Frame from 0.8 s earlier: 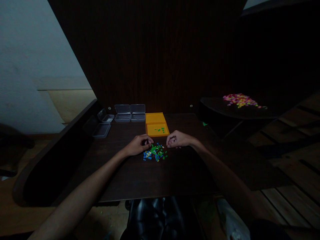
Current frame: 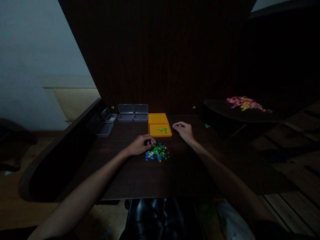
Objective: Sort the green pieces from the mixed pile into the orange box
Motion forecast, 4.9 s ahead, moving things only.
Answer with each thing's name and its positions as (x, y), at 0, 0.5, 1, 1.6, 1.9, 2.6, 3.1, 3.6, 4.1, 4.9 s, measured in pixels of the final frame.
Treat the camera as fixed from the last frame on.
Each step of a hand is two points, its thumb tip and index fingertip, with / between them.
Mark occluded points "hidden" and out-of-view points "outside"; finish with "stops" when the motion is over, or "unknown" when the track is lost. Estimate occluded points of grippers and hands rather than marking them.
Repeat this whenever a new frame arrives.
small green piece: (174, 127) (168, 131) (169, 129) hidden hidden hidden hidden hidden hidden hidden
small green piece: hidden hidden (156, 140) (156, 135) (154, 137) (156, 137) (160, 134) (166, 129) (166, 131) (163, 132)
left hand: (154, 145)/(155, 144) (154, 145)/(156, 144) (155, 143)/(156, 142) (154, 138)/(155, 135) (155, 139)/(156, 136) (155, 140)/(158, 138) (155, 141)/(157, 135) (155, 144)/(156, 143) (156, 144)/(156, 143) (152, 140)/(154, 137)
right hand: (173, 126)/(173, 127) (168, 131)/(167, 132) (170, 129)/(168, 130) (158, 137)/(156, 136) (156, 140)/(154, 139) (156, 140)/(156, 141) (160, 135)/(160, 136) (166, 130)/(167, 131) (166, 132)/(166, 132) (163, 133)/(163, 132)

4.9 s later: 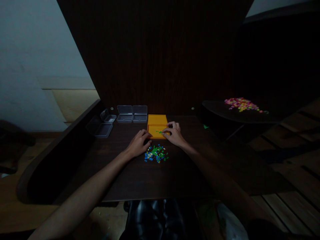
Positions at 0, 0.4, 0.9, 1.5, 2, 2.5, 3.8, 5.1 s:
small green piece: hidden hidden hidden (159, 147) (159, 142) (163, 134) stops
left hand: (151, 141)/(153, 138) (151, 141)/(152, 138) (150, 140)/(152, 140) (157, 151)/(156, 150) (155, 149)/(156, 150) stops
right hand: (162, 134)/(162, 133) (166, 132)/(163, 134) (157, 147)/(155, 146) (160, 148)/(159, 148) (160, 142)/(160, 143) (164, 133)/(163, 134) stops

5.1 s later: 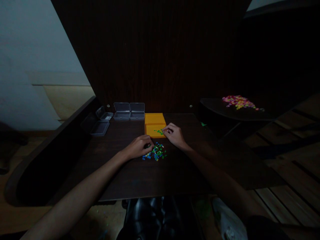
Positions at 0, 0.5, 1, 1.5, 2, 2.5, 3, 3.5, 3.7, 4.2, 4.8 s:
small green piece: (153, 145) (151, 137) (152, 138) (153, 137) (163, 129) stops
left hand: (153, 146)/(153, 148) (151, 138)/(151, 139) (151, 137)/(151, 139) (153, 137)/(152, 139) (154, 142)/(155, 143) stops
right hand: (164, 131)/(163, 132) (159, 139)/(158, 138) (155, 141)/(152, 138) (155, 139)/(152, 138) (164, 129)/(163, 129) (165, 131)/(164, 132) (165, 132)/(164, 132) (165, 131)/(164, 132) (165, 131)/(164, 132) (165, 132)/(164, 132) (161, 133)/(160, 135)

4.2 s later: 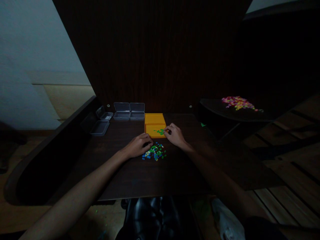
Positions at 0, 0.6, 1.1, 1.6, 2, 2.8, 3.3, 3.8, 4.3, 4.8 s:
right hand: (164, 132)/(164, 132) (161, 133)/(160, 135) (156, 145)/(154, 145) (156, 144)/(154, 145) (155, 149)/(154, 147) (160, 145)/(156, 143) (157, 148)/(154, 148) (155, 146)/(155, 146) (154, 142)/(154, 143) (155, 143)/(155, 143)

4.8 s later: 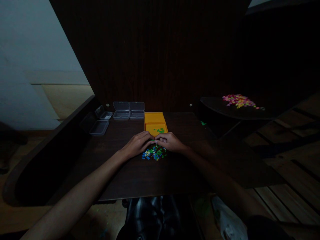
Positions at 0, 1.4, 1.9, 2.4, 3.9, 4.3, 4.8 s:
small green piece: (154, 140) (165, 131) (165, 131) (166, 130) (162, 131) stops
right hand: (155, 142)/(155, 142) (165, 132)/(166, 134) (166, 133)/(167, 133) (167, 132)/(167, 130) (163, 132)/(163, 134) (162, 132)/(162, 133) (162, 133)/(163, 132)

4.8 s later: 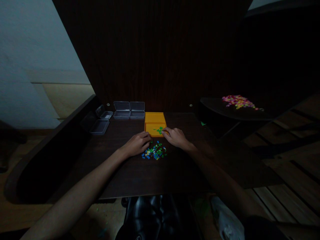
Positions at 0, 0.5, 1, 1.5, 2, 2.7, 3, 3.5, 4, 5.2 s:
right hand: (162, 133)/(163, 131) (164, 132)/(163, 132) (164, 131)/(163, 132) (166, 130)/(164, 131) (167, 132)/(161, 132) (162, 131)/(163, 133) (165, 131)/(163, 133) (165, 130)/(162, 130) (165, 132)/(162, 131) (162, 146)/(161, 145)

